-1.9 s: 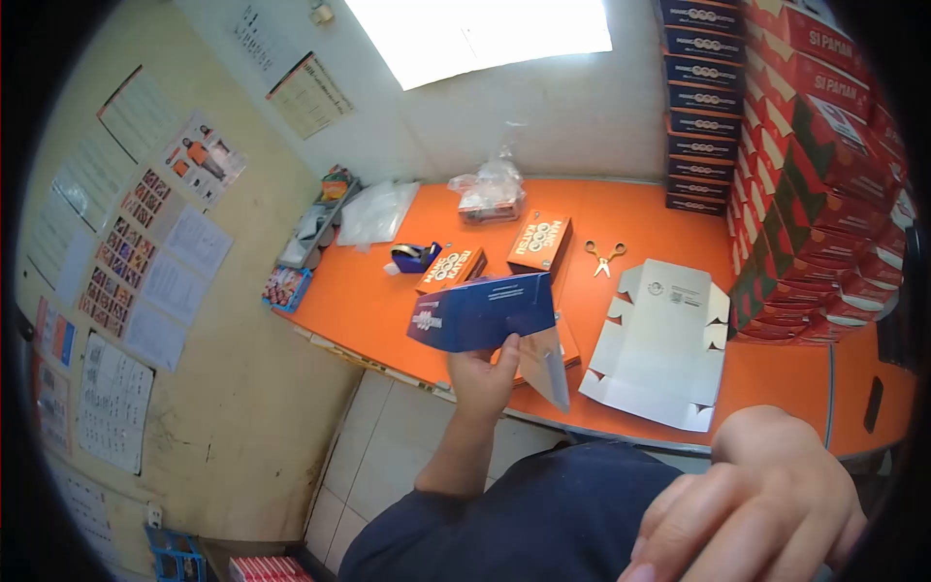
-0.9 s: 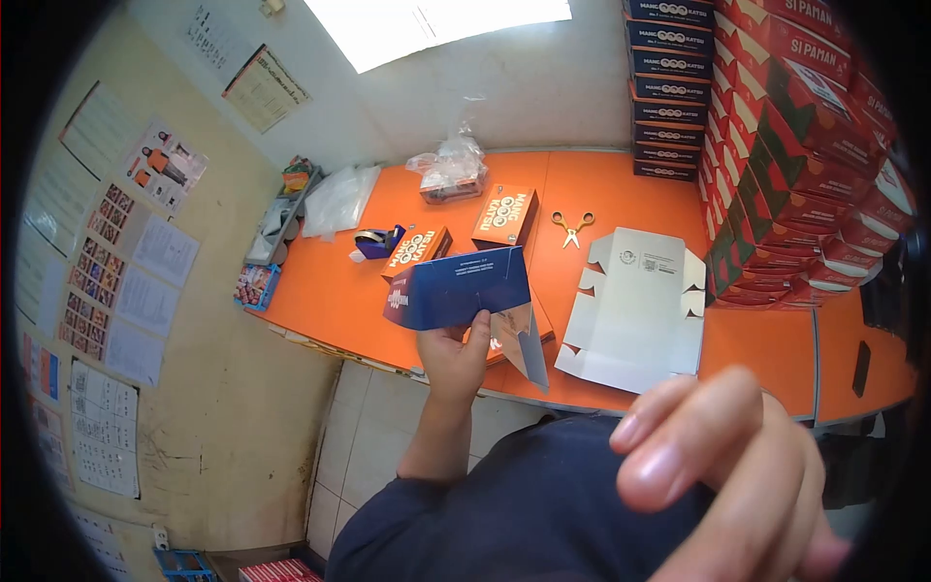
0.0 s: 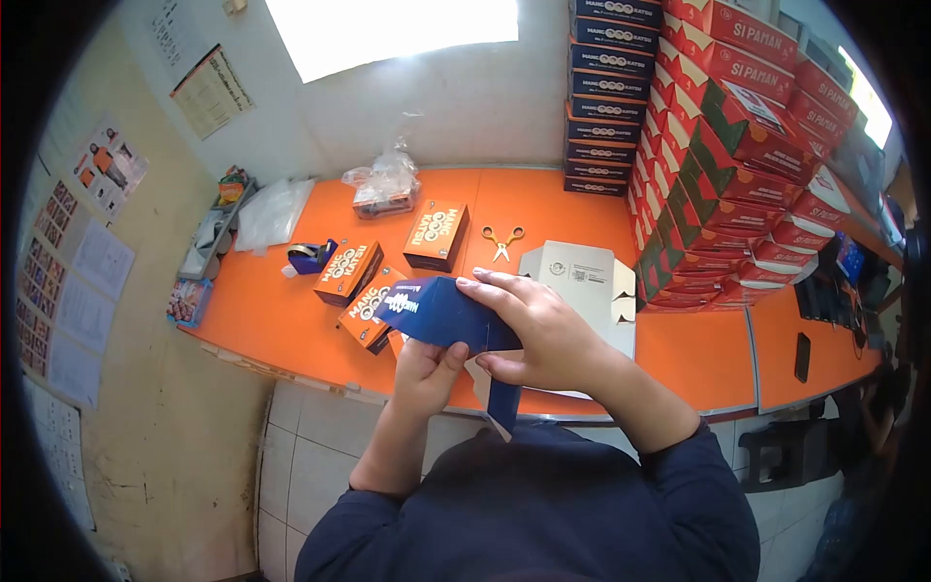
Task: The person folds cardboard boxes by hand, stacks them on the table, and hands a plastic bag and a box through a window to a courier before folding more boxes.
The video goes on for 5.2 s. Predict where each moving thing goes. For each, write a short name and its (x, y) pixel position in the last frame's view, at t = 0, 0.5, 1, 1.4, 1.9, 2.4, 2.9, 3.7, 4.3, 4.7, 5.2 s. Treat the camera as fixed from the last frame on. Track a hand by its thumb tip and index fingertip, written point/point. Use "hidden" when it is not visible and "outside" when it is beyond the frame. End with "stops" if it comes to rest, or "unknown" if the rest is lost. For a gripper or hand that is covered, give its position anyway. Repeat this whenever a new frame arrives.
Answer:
orange and navy Mang Katsu folding box: (451, 320) (462, 278) (473, 328) (447, 322) (454, 306) (459, 344) (509, 363) (529, 378) (532, 364) (535, 355) (530, 323)
left hand: (465, 348)/(458, 305) (515, 343)/(513, 342) (491, 301)/(517, 284) (497, 302)/(497, 278) (528, 306)/(523, 287) (531, 324)/(521, 302) (565, 374)/(554, 355) (509, 405)/(522, 371) (514, 382)/(491, 342) (546, 398)/(525, 331) (542, 372)/(527, 293)
right hand: (486, 359)/(466, 281) (521, 276)/(544, 282) (541, 284)/(521, 269) (520, 317)/(541, 293) (510, 322)/(521, 285) (523, 298)/(516, 295) (567, 304)/(554, 301) (557, 411)/(540, 388) (564, 363)/(577, 337) (547, 359)/(542, 322) (578, 350)/(551, 323)

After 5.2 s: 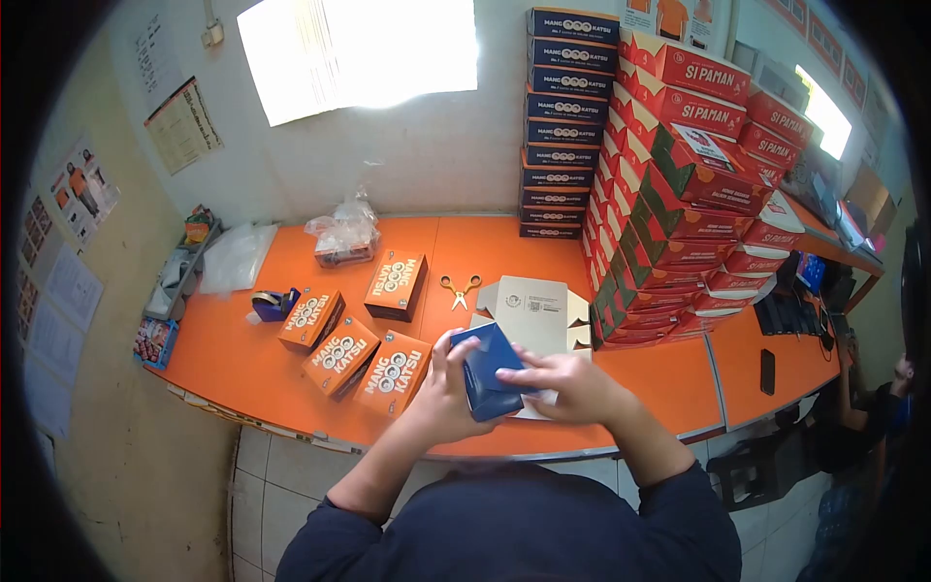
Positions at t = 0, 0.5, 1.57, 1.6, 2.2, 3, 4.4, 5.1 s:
orange and navy Mang Katsu folding box: (487, 372) (474, 379) (434, 337) (438, 338) (441, 337) (408, 320) (358, 358) (358, 358)
orange and navy Mang Katsu folding box: (532, 335) (532, 335) (532, 335) (532, 335) (532, 335) (532, 335) (490, 343) (396, 363)
left hand: (502, 417)/(483, 345) (476, 426)/(468, 345) (411, 387)/(473, 348) (414, 389)/(474, 351) (447, 408)/(485, 358) (405, 367)/(393, 341) (415, 334)/(422, 309) (399, 348)/(379, 321)
right hand: (535, 395)/(507, 372) (542, 378)/(508, 368) (482, 396)/(471, 371) (485, 393)/(484, 364) (503, 394)/(489, 350) (460, 393)/(428, 377) (473, 397)/(455, 366) (441, 379)/(438, 368)

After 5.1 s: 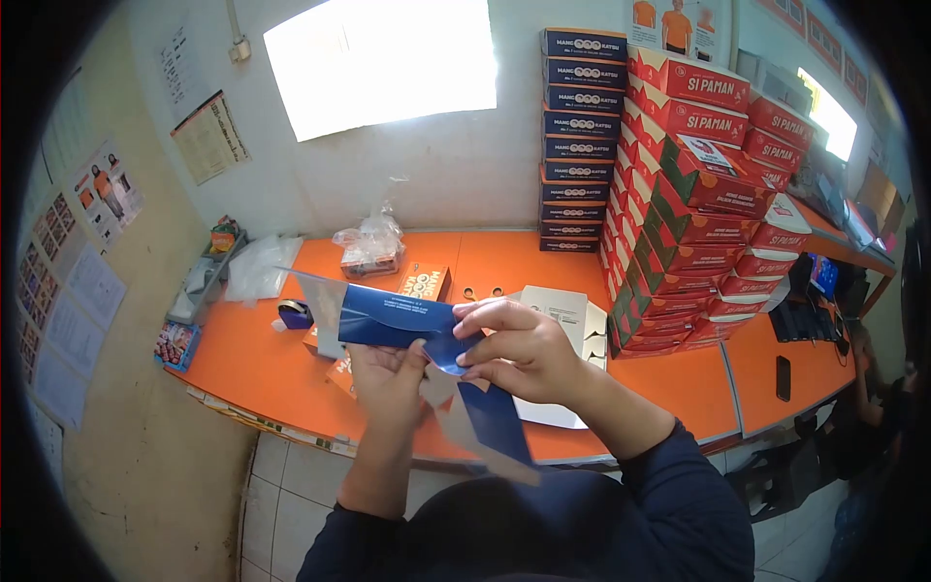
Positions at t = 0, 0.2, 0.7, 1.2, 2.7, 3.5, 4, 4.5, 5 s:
orange and navy Mang Katsu folding box: (429, 346) (433, 342) (435, 375) (432, 359) (401, 351) (446, 403) (434, 397) (485, 424) (493, 435)
left hand: (430, 337)/(412, 313) (464, 344)/(448, 315) (477, 355)/(474, 344) (485, 371)/(482, 376) (492, 358)/(482, 338) (467, 394)/(469, 396) (492, 392)/(489, 389) (534, 451)/(531, 445) (486, 472)/(487, 429)
right hand: (468, 366)/(466, 355) (462, 350)/(464, 334) (469, 353)/(467, 344) (479, 322)/(474, 282) (476, 361)/(482, 329) (495, 375)/(492, 365) (497, 383)/(499, 376) (503, 406)/(499, 397) (523, 464)/(506, 435)

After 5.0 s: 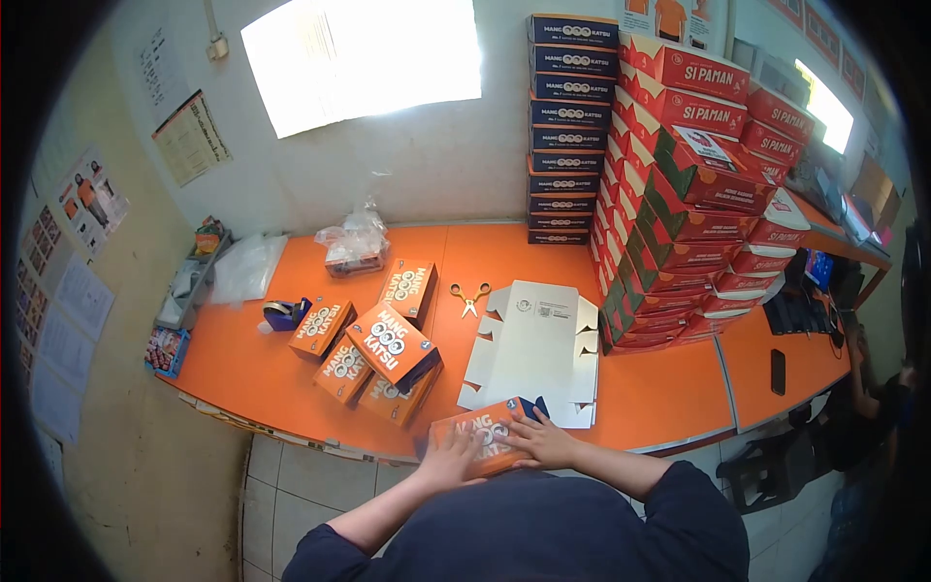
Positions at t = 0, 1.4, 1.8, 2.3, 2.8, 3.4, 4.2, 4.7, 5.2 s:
orange and navy Mang Katsu folding box: (483, 438) (483, 436) (472, 415) (469, 426) (443, 389) (410, 397) (412, 339) (436, 278) (436, 278)
orange and navy Mang Katsu folding box: (532, 352) (532, 352) (532, 352) (532, 352) (532, 352) (532, 352) (532, 352) (534, 353) (536, 331)
left hand: (478, 475)/(477, 432) (477, 460)/(463, 405) (490, 450)/(446, 384) (477, 458)/(452, 375) (449, 417)/(434, 362) (389, 404)/(445, 373) (413, 365)/(431, 344) (459, 406)/(462, 400) (466, 389)/(454, 364)
right hand: (514, 466)/(496, 438) (503, 425)/(502, 427) (502, 417)/(480, 387) (488, 451)/(465, 416) (484, 439)/(459, 372) (468, 421)/(437, 395) (443, 401)/(431, 345) (518, 416)/(515, 397) (521, 369)/(538, 367)

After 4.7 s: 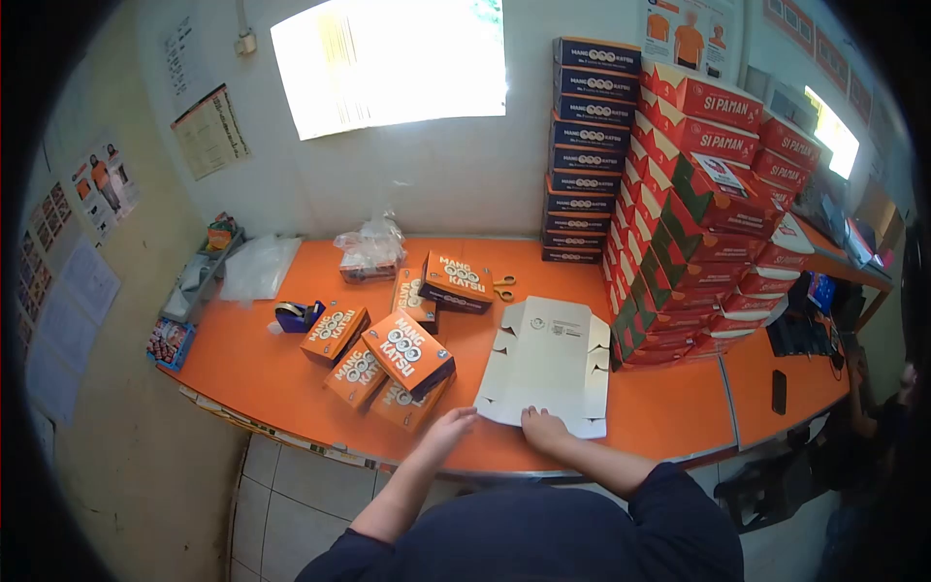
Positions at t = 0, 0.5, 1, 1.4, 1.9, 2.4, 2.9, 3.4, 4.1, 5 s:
orange and navy Mang Katsu folding box: (547, 367) (554, 343) (545, 364) (555, 366) (573, 348) (517, 321) (497, 334) (454, 390) (456, 378) (452, 376)
left hand: (474, 415)/(476, 410) (483, 398)/(472, 373) (526, 445)/(538, 418) (509, 450)/(507, 427) (504, 399)/(495, 366) (453, 392)/(477, 371) (399, 373)/(435, 346) (456, 388)/(443, 361) (507, 383)/(499, 373) (514, 409)/(518, 387)
right hand: (528, 427)/(526, 409) (537, 381)/(553, 379) (537, 394)/(540, 391) (536, 415)/(528, 400) (569, 351)/(565, 347) (509, 406)/(494, 391) (500, 444)/(493, 438) (493, 412)/(495, 402) (498, 375)/(495, 366) (463, 369)/(469, 290)

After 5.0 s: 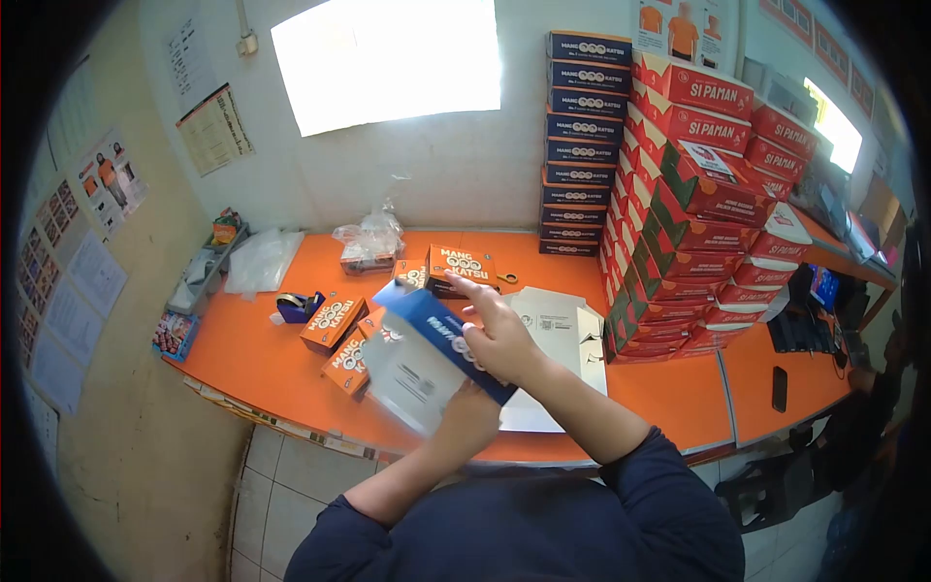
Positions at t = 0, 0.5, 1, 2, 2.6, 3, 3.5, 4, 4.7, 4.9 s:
orange and navy Mang Katsu folding box: (433, 358) (435, 385) (395, 380) (401, 343) (418, 403) (416, 405) (479, 432) (482, 421) (494, 409) (493, 417)
left hand: (499, 394)/(503, 372) (408, 353)/(441, 331) (439, 370)/(442, 357) (485, 393)/(470, 371) (466, 388)/(461, 389) (489, 396)/(483, 396) (490, 459)/(501, 428) (464, 444)/(473, 418) (476, 436)/(454, 390) (501, 448)/(491, 394)
right hand: (443, 351)/(450, 275) (475, 350)/(458, 334) (466, 403)/(475, 384) (458, 360)/(467, 340) (462, 385)/(463, 375) (485, 388)/(483, 382) (494, 446)/(485, 411) (508, 450)/(488, 426) (522, 411)/(520, 415) (500, 415)/(493, 412)

